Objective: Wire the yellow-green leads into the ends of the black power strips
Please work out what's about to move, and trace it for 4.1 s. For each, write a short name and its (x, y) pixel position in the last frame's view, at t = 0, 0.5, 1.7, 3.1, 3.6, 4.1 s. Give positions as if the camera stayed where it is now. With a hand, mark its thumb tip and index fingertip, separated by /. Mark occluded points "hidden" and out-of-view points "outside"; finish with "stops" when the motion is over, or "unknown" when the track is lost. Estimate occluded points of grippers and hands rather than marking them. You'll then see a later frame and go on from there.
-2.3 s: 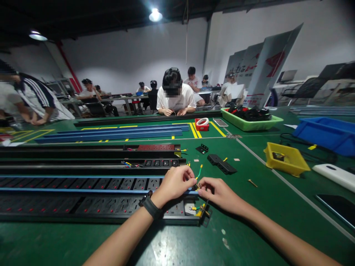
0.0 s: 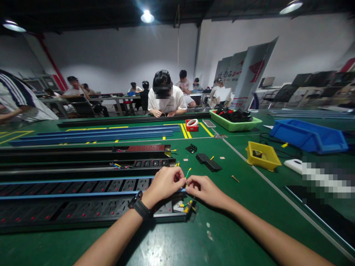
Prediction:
yellow-green lead: (187, 174) (186, 182) (185, 187) stops
right hand: (186, 189)/(188, 191) (186, 189)/(188, 191) (186, 188)/(187, 190) (200, 172)/(198, 172) (238, 151)/(235, 156) (222, 161)/(222, 164)

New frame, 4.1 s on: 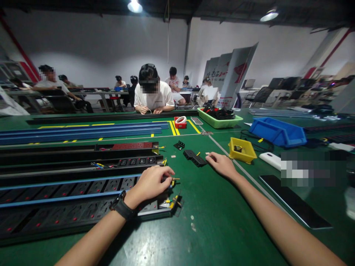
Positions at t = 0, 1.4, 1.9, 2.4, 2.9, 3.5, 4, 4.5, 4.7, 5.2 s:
right hand: (207, 157)/(207, 160) (207, 157)/(208, 160) (207, 157)/(208, 160) (207, 157)/(208, 160) (207, 157)/(208, 160) (207, 157)/(208, 160) (207, 157)/(208, 160) (209, 154)/(208, 159) (202, 157)/(206, 159) (199, 164)/(197, 163)

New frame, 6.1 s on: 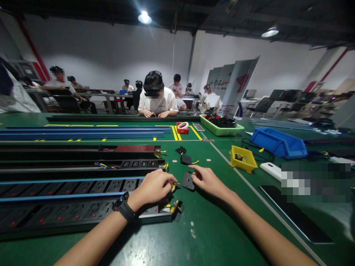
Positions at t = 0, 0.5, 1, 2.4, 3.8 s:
black square end cap: (189, 181) (182, 186) (181, 186) (177, 187) (177, 186)
right hand: (193, 175)/(187, 168) (185, 179)/(181, 178) (184, 178)/(182, 179) (183, 192)/(174, 182) (182, 193)/(177, 189)

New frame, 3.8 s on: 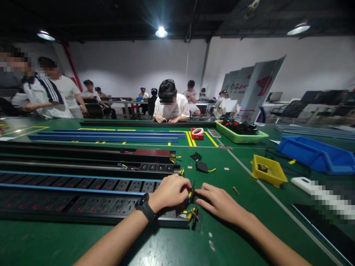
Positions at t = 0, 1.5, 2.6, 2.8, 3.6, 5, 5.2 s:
left hand: (186, 189)/(191, 191) (185, 187)/(189, 189) (184, 187)/(188, 189) (184, 187)/(188, 189) (185, 187)/(188, 190) (190, 184)/(185, 189) (189, 183)/(183, 190)
right hand: (199, 200)/(194, 195) (204, 190)/(201, 189) (198, 206)/(192, 212) (198, 208)/(191, 211) (211, 183)/(209, 189) (206, 187)/(204, 188) (206, 187)/(204, 188)

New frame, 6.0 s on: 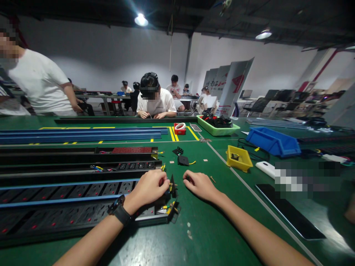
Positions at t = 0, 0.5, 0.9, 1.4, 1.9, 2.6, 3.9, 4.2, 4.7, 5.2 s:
brass bolt: (213, 179) (213, 179) (213, 179) (213, 179) hidden hidden (178, 177) (175, 182) (169, 174) (163, 171)
left hand: (168, 180)/(163, 187) (168, 180)/(162, 188) (167, 181)/(162, 188) (167, 182)/(163, 188) (167, 181)/(162, 188) (166, 182)/(162, 188) (173, 181)/(171, 180) (176, 186)/(176, 184) (167, 173)/(166, 179) (162, 170)/(158, 178)
right hand: (185, 181)/(184, 181) (185, 181)/(184, 181) (185, 181)/(185, 182) (185, 181)/(185, 182) (188, 178)/(188, 179) (201, 177)/(200, 176) (183, 181)/(179, 181) (182, 185)/(176, 184) (190, 176)/(187, 173) (193, 164)/(193, 168)

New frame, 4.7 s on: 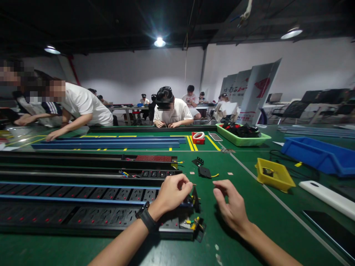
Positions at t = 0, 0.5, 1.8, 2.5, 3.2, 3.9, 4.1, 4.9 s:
brass bolt: (194, 185) (187, 180) (184, 164) hidden hidden (183, 173) stops
left hand: (191, 184)/(189, 190) (184, 179)/(181, 187) (181, 161)/(181, 166) (179, 171)/(180, 172) (180, 171)/(180, 173) stops
right hand: (215, 189)/(212, 185) (218, 176)/(217, 180) (211, 177)/(211, 183) (200, 177)/(201, 177) (187, 175)/(184, 173) (185, 173)/(185, 175) (185, 174)/(186, 174) (188, 168)/(186, 175)

